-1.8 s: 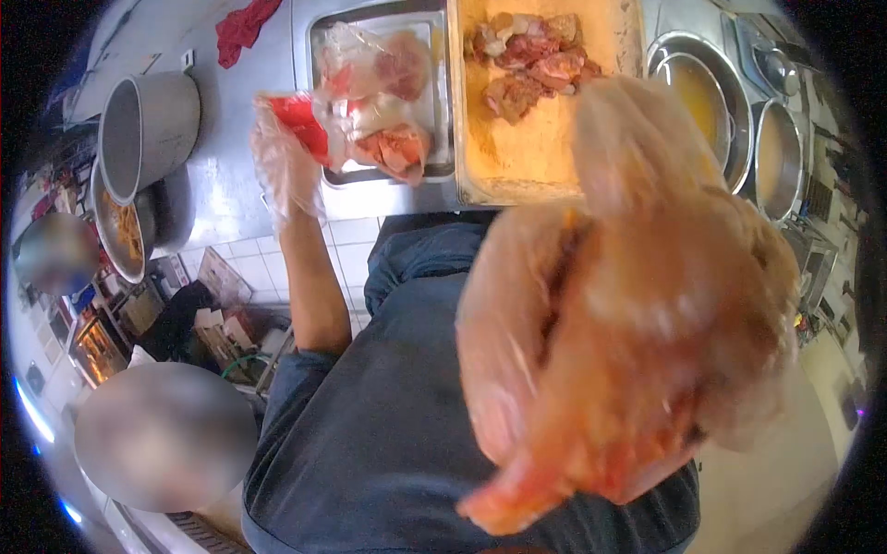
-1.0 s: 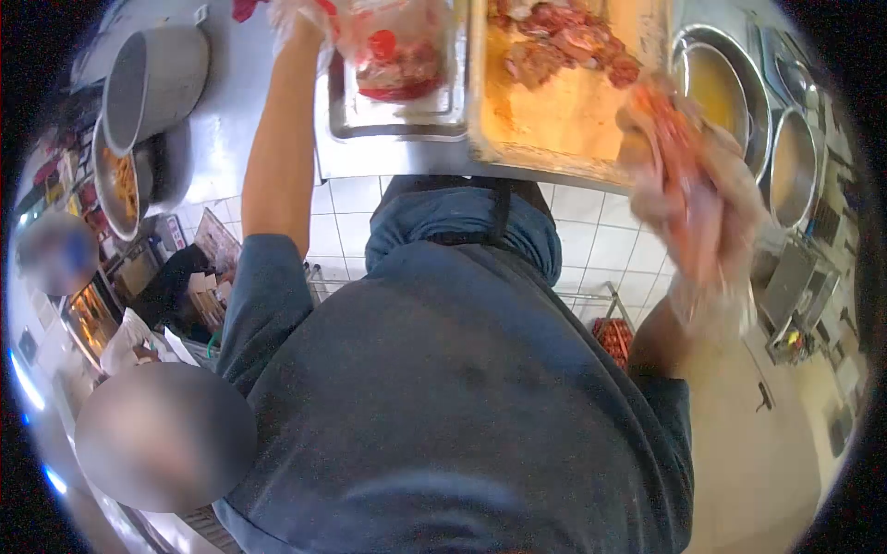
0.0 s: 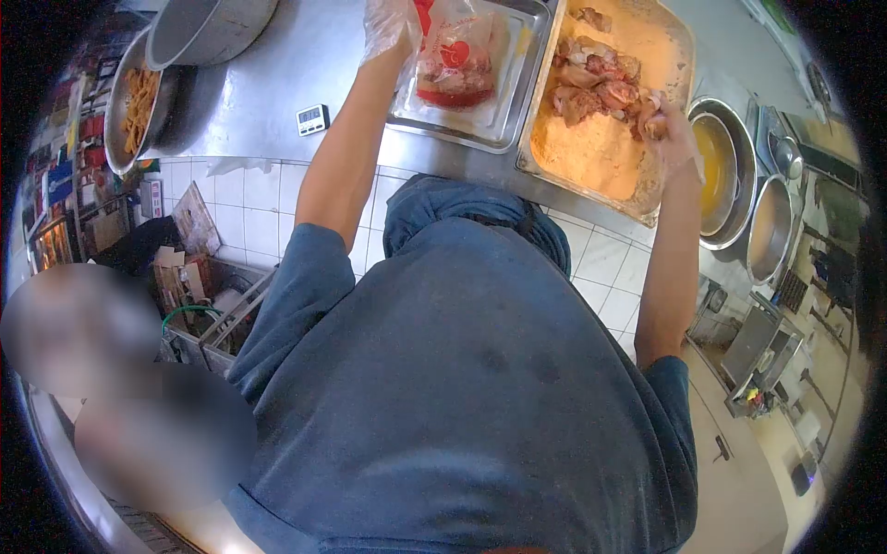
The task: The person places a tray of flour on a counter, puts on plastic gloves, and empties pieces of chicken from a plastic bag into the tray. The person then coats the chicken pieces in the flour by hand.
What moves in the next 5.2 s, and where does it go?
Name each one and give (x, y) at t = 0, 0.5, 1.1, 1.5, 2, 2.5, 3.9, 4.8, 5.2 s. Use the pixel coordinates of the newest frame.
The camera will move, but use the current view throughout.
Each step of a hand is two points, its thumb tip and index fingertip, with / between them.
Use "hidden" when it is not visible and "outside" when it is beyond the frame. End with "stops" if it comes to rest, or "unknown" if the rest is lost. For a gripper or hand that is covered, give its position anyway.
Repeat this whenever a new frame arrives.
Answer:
clear plastic bag with red print: (455, 55) (445, 66) (473, 87) (462, 75) (445, 54) (478, 62) (465, 54) (454, 48) (469, 66)
handful of raw chicken: hidden hidden hidden hidden (485, 88) (631, 85) hidden hidden hidden
handful of raw chicken: hidden hidden hidden hidden hidden (487, 85) (464, 96) (601, 39) (642, 73)
left hand: outside (402, 12)/(426, 25) (451, 56)/(469, 70) (428, 41)/(450, 49) (395, 12)/(422, 14) (425, 6)/(448, 12) (408, 22)/(403, 14) (381, 70)/(387, 66) (394, 84)/(361, 89)
right hand: (656, 93)/(643, 90) (514, 43)/(512, 26) (447, 98)/(444, 102) (448, 110)/(456, 113) (479, 98)/(463, 83) (643, 66)/(627, 59) (476, 55)/(456, 63) (612, 12)/(584, 14) (660, 67)/(654, 59)

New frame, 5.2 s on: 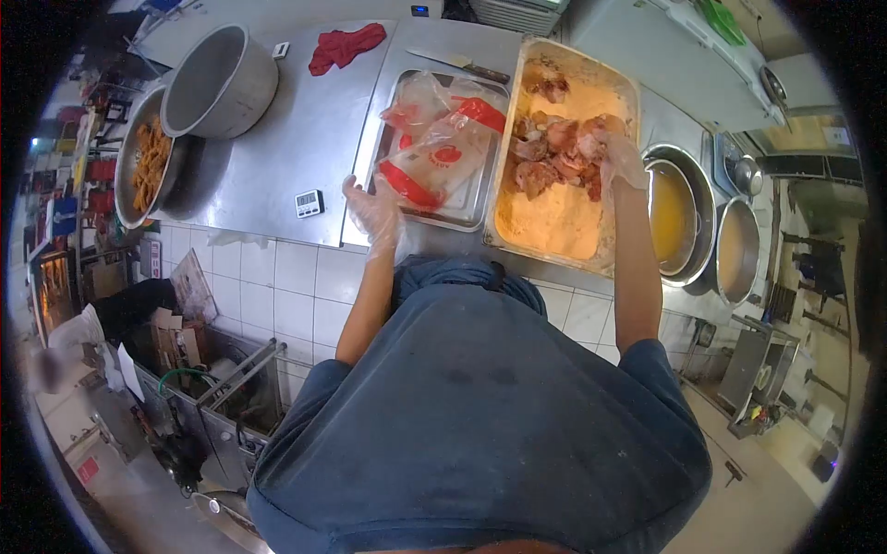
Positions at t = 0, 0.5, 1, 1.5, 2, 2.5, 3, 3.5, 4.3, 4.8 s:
pile of raw chicken pieces: (554, 154) (554, 154) (554, 154) (554, 154) (554, 154) (554, 154) (564, 155) (567, 162) (564, 149) (571, 140)
left hand: (378, 176)/(351, 180) (431, 181)/(403, 172) (554, 165)/(538, 155) (555, 209)/(519, 195) (576, 207)/(558, 199) (549, 165)/(510, 167) (557, 135)/(562, 146) (538, 168)/(518, 183) (529, 103)/(536, 104) (554, 129)/(538, 133)
right hand: (599, 133)/(594, 126) (606, 127)/(604, 118) (617, 158)/(611, 154) (557, 210)/(570, 213) (573, 193)/(554, 194) (592, 114)/(602, 99) (582, 126)/(574, 133) (612, 146)/(603, 143) (546, 78)/(538, 86) (612, 88)/(591, 76)

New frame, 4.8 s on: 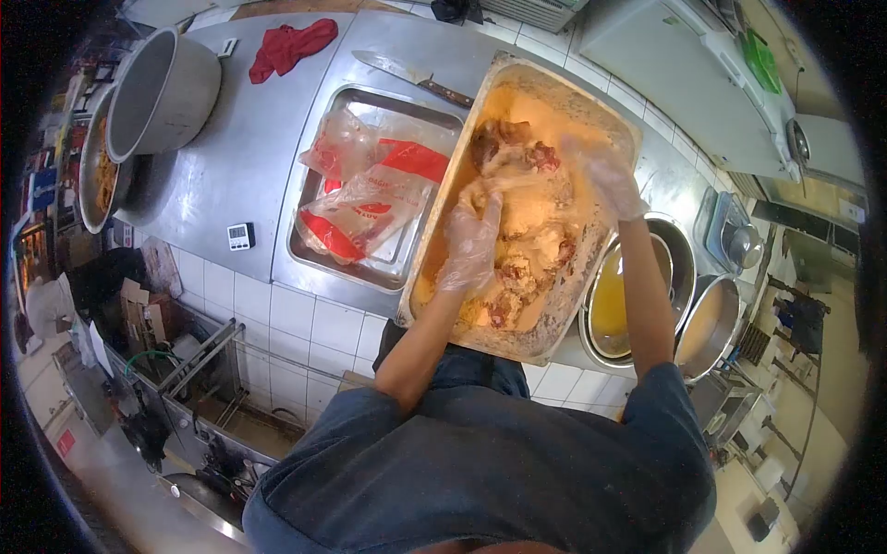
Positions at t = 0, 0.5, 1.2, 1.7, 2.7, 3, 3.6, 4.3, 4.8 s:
pile of raw chicken pieces: (520, 222) (519, 221) (519, 223) (511, 236) (511, 235) (510, 235) (504, 235) (506, 248) (506, 231)
left hand: (503, 199)/(487, 193) (502, 155)/(503, 157) (491, 225)/(463, 237) (497, 179)/(487, 171) (496, 208)/(505, 214) (514, 203)/(509, 192) (488, 292)/(466, 267) (496, 273)/(484, 255) (492, 318)/(447, 286)
right hand: (595, 162)/(572, 135) (529, 143)/(526, 134) (515, 125)/(507, 107) (490, 151)/(482, 151) (543, 184)/(538, 180) (543, 200)/(528, 194) (534, 227)/(545, 234) (545, 259)/(537, 238) (520, 289)/(535, 275)

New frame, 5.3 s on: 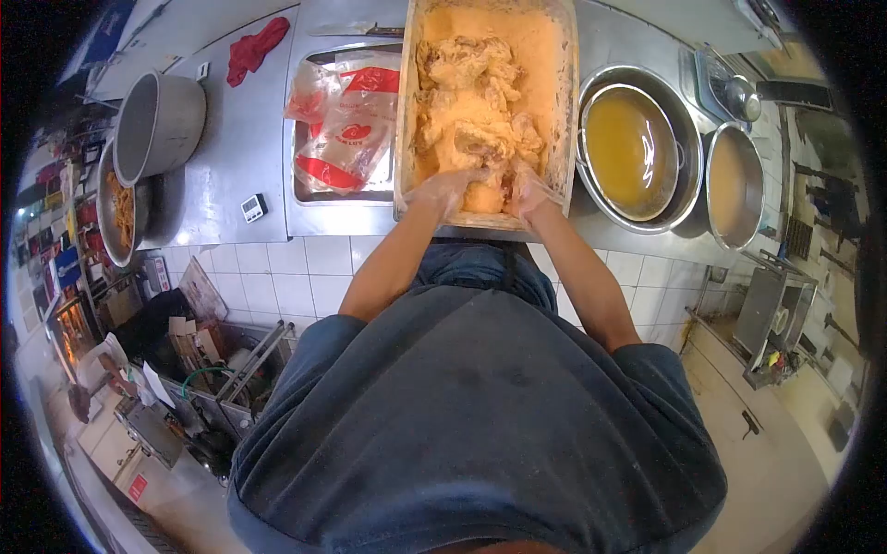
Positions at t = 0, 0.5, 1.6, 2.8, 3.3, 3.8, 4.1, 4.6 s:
pile of raw chicken pieces: (478, 118) (476, 111) (481, 129) (473, 111) (474, 103) (478, 113) (491, 112) (483, 98)
left hand: (499, 174)/(476, 179) (489, 164)/(469, 173) (472, 174)/(461, 164) (469, 150)/(457, 134) (455, 130)/(437, 160) (428, 95)/(454, 102) (440, 80)/(451, 84) (442, 96)/(425, 113)
right hand: (509, 149)/(489, 157) (503, 160)/(509, 159) (531, 140)/(524, 131) (509, 96)/(492, 92) (495, 16)/(465, 33) (435, 51)/(430, 65) (457, 61)/(452, 76) (470, 15)/(455, 16)

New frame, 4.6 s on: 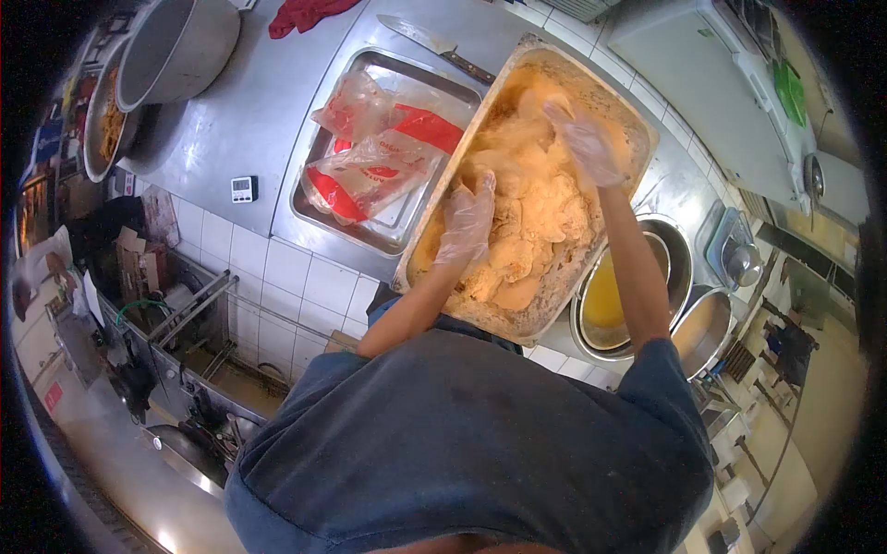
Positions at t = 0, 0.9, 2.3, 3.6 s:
pile of raw chicken pieces: (527, 208) (533, 207) (521, 217) (511, 217)
left hand: (487, 178)/(460, 179) (544, 119)/(529, 118) (520, 165)/(518, 171) (489, 237)/(487, 230)
right hand: (567, 123)/(550, 110) (547, 112)/(535, 112) (554, 166)/(530, 166) (533, 216)/(523, 201)

